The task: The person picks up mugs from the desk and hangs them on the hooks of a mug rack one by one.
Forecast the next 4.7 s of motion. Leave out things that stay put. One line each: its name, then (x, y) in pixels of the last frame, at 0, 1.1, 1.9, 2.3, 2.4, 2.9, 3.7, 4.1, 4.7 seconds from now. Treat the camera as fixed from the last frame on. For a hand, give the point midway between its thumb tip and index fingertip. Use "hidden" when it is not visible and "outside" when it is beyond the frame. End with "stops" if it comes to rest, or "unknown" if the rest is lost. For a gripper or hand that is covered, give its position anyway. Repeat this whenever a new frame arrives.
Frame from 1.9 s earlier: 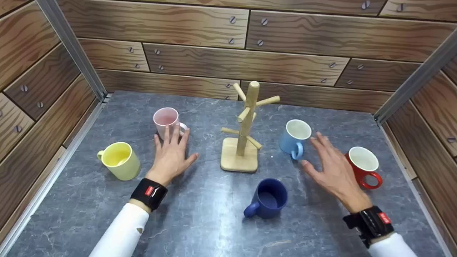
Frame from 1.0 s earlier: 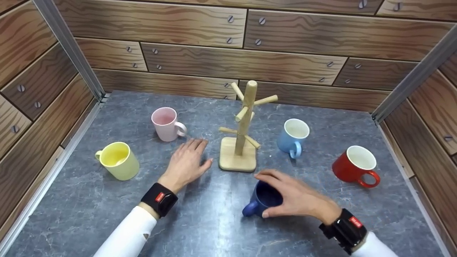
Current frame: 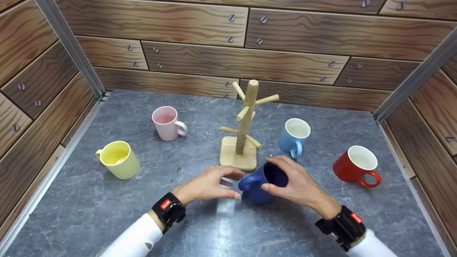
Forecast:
dark blue mug: (261, 183) (267, 166) (266, 158) (266, 155) (265, 154) (261, 151) (256, 151) stops
left hand: (249, 187) (256, 168) (256, 162) (256, 157) (255, 157) (250, 152) (247, 148) (247, 147) (234, 144)
right hand: (270, 175) (278, 153) (276, 145) (277, 141) (276, 141) (271, 136) (268, 134) (270, 132) (282, 135)

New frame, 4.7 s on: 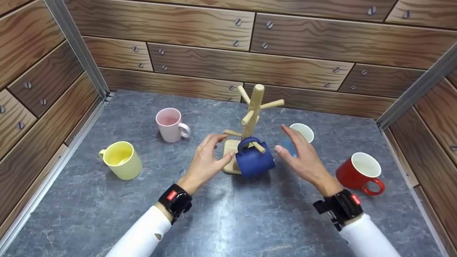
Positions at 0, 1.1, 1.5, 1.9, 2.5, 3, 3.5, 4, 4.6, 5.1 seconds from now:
light blue mug: (299, 138) (299, 138) (299, 138) (299, 138) (299, 138) (288, 143) (286, 145) (293, 151) (307, 156) (312, 160)
left hand: (237, 148) (221, 145) (213, 149) (211, 150) (210, 151) (209, 151) (207, 151) (211, 151) (222, 152) (247, 155)

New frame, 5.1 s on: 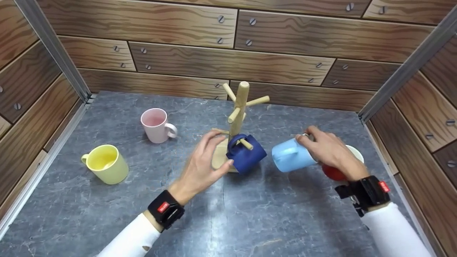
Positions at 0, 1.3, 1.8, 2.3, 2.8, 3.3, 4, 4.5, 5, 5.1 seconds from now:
light blue mug: (293, 154) (274, 158) (270, 154) (267, 152) (258, 149) (251, 143) (245, 135) stops
left hand: (235, 152) (264, 159) (256, 157) (251, 154) (241, 148) (234, 139) (228, 127) (231, 122) (234, 118) (234, 116)
right hand: (304, 140) (284, 142) (280, 144) (278, 144) (270, 141) (264, 133) (259, 124) (261, 122) stops

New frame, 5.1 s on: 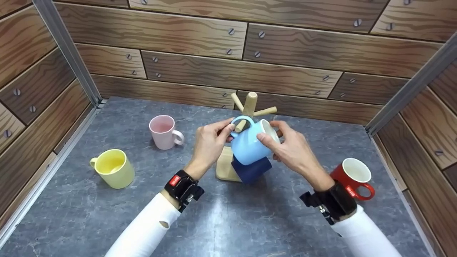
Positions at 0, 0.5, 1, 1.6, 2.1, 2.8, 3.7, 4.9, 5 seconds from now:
light blue mug: (252, 141) (246, 144) (241, 145) (240, 145) (240, 145) (240, 145) (240, 145) (236, 137) (237, 138)
wooden mug rack: (248, 113) (248, 113) (248, 113) (248, 113) (248, 113) (248, 113) (247, 116) (258, 140) (259, 140)
left hand: (241, 126) (239, 123) (236, 126) (223, 129) (206, 138) (207, 141) (249, 133) (239, 118) (240, 118)
right hand: (269, 133) (267, 137) (261, 141) (270, 142) (279, 145) (281, 116) (255, 100) (262, 109) (263, 109)

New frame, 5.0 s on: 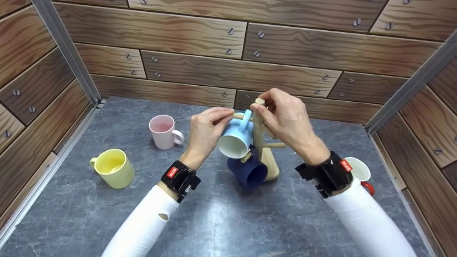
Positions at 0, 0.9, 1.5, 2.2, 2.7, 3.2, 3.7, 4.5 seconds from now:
dark blue mug: (247, 171) (257, 173) (260, 174) stops
light blue mug: (236, 137) (251, 138) (257, 137) stops
red mug: (359, 172) (359, 172) (359, 172) (359, 172) (359, 172) (359, 172) (359, 172) (353, 182)
wooden mug rack: (258, 139) (271, 142) (276, 144) stops
left hand: (240, 117) (259, 116) (267, 114) (267, 112) (249, 116) (227, 126) (216, 135) (208, 140)
right hand: (262, 108) (286, 111) (293, 112) (295, 111) (324, 120) (341, 142) (348, 159) (343, 166)

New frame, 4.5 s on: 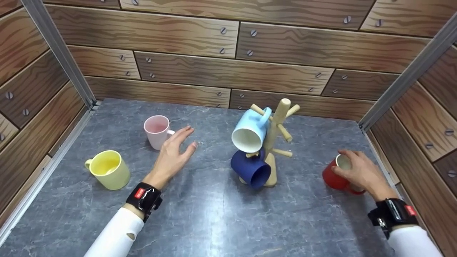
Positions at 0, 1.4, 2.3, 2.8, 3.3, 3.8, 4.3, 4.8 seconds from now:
red mug: (338, 173) (323, 191) (325, 188) (320, 185) (325, 185) (331, 183) (326, 182) (332, 176)
left hand: (202, 140) (215, 149) (299, 196) (294, 198) (290, 196) (285, 189) (282, 186) (282, 171)
right hand: (338, 162) (320, 167) (313, 163) (310, 164) (309, 159) (308, 163) (309, 167) (311, 159)

